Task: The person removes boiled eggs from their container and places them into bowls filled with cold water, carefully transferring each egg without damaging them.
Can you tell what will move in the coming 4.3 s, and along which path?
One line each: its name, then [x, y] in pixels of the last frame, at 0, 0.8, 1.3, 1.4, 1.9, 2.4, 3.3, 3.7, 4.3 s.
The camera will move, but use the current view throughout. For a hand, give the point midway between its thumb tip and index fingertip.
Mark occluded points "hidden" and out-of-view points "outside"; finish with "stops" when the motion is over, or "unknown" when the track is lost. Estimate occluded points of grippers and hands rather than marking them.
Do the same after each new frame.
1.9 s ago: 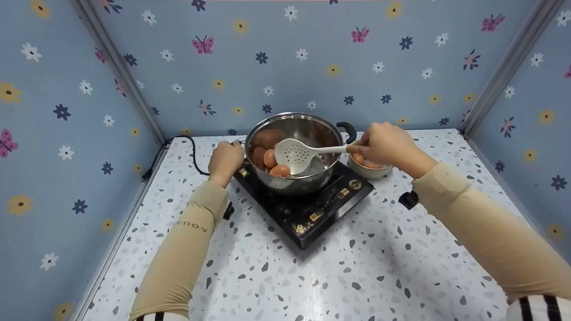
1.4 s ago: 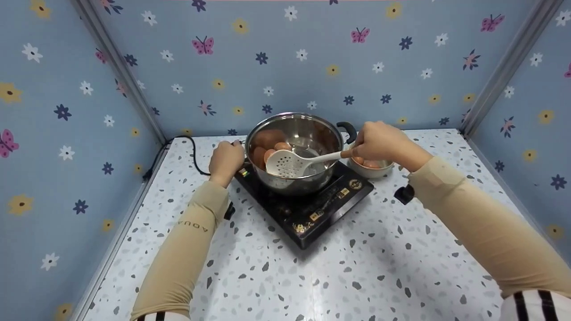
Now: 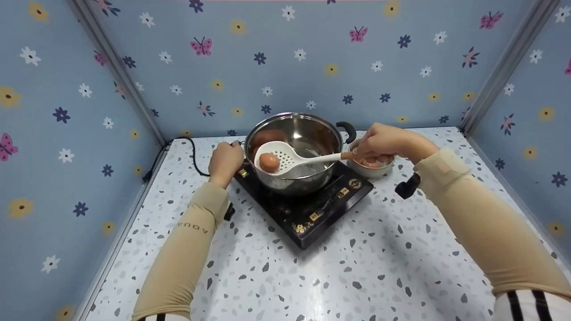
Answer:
white slotted spoon with wooden handle: [302, 160] [317, 149] [328, 145] [329, 144] [338, 138] [348, 131] [367, 123] [378, 124] [393, 126]
brown egg: [269, 161] [285, 146] [292, 141] [294, 139] [302, 133] [312, 123] [331, 111] [344, 111] [359, 112]
right hand: [349, 156] [361, 152] [369, 149] [369, 148] [382, 144] [389, 137] [407, 133] [417, 134] [428, 138]

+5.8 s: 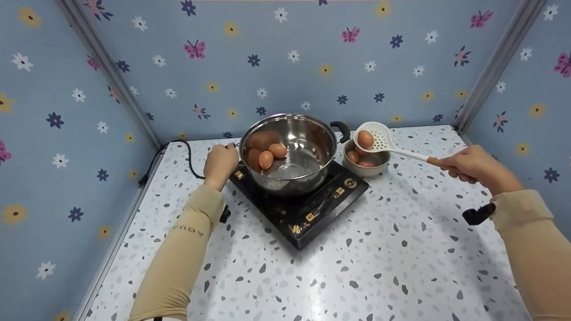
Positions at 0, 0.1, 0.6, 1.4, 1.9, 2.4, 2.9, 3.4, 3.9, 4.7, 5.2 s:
white slotted spoon with wooden handle: [398, 151] [398, 152] [401, 157] [405, 147] [409, 146] [406, 142] [405, 139] [408, 138] [404, 126] [390, 103] [378, 103]
brown egg: [365, 139] [366, 141] [368, 150] [367, 155] stops
right hand: [432, 164] [431, 164] [433, 167] [434, 160] [436, 158] [433, 154] [433, 152] [435, 151] [439, 141] [425, 127] [413, 128]

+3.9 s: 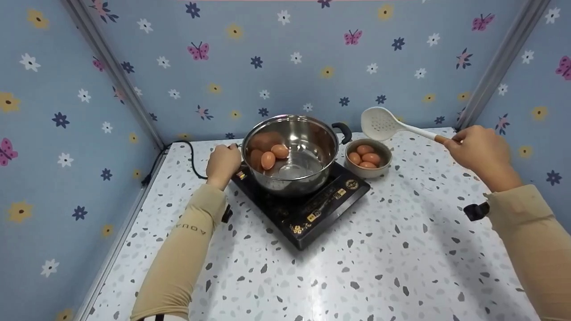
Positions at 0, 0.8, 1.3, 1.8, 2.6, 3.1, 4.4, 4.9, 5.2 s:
white slotted spoon with wooden handle: [406, 128] [392, 105] [380, 105] [357, 113] [334, 130] [326, 132] [316, 135] [313, 143] [308, 148]
brown egg: [280, 152] [280, 152] [280, 152] [280, 152] [280, 152] [280, 152] [280, 152] [274, 156] [269, 160]
right hand: [440, 142] [426, 129] [414, 129] [393, 134] [371, 145] [362, 142] [346, 143] [340, 148] [333, 150]

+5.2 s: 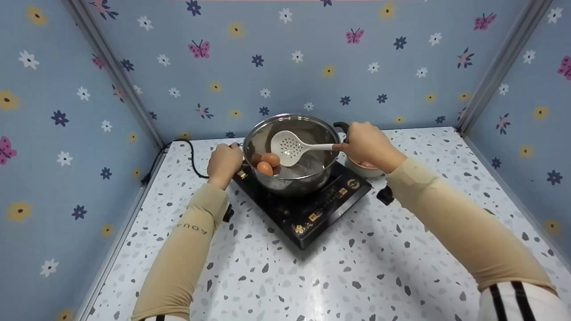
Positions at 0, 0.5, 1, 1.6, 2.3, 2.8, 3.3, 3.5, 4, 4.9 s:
white slotted spoon with wooden handle: [310, 147] [299, 158] [296, 158] [301, 151] [313, 143] [325, 136] [337, 130] [343, 129] [358, 123] [386, 127]
brown egg: [270, 160] [263, 165] [266, 160] [275, 150] [289, 140] [300, 132] [310, 125] [316, 123] [330, 115] [359, 117]
right hand: [335, 149] [327, 155] [333, 157] [338, 157] [353, 152] [369, 147] [383, 144] [388, 142] [397, 136] [420, 142]

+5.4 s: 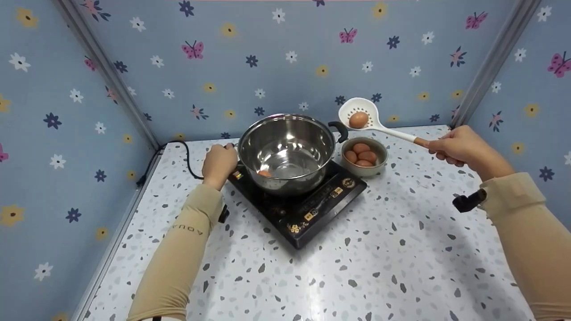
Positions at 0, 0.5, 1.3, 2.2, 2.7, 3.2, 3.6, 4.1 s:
white slotted spoon with wooden handle: [385, 130] [388, 139] [390, 151] [391, 153] [396, 150] [397, 149] [402, 143] [403, 129]
brown egg: [359, 119] [362, 129] [364, 144] [365, 148] [370, 147] [358, 149] [362, 152] [362, 152]
right hand: [417, 146] [417, 155] [417, 167] [419, 169] [426, 167] [428, 164] [433, 159] [434, 148]

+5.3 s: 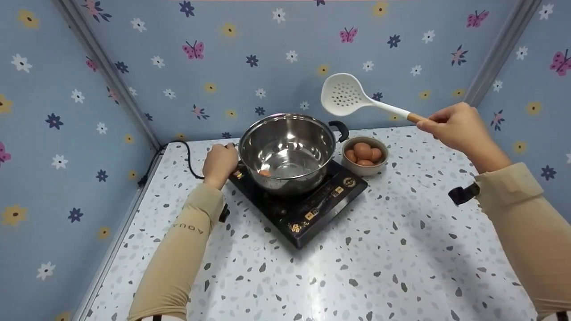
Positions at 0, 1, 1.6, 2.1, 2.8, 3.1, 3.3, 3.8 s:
white slotted spoon with wooden handle: [375, 103] [342, 121] [330, 136] [320, 147] [308, 152] [304, 153] [301, 156] [299, 160]
right hand: [413, 122] [384, 130] [374, 137] [361, 140] [350, 145] [342, 149] [339, 151] [339, 154]

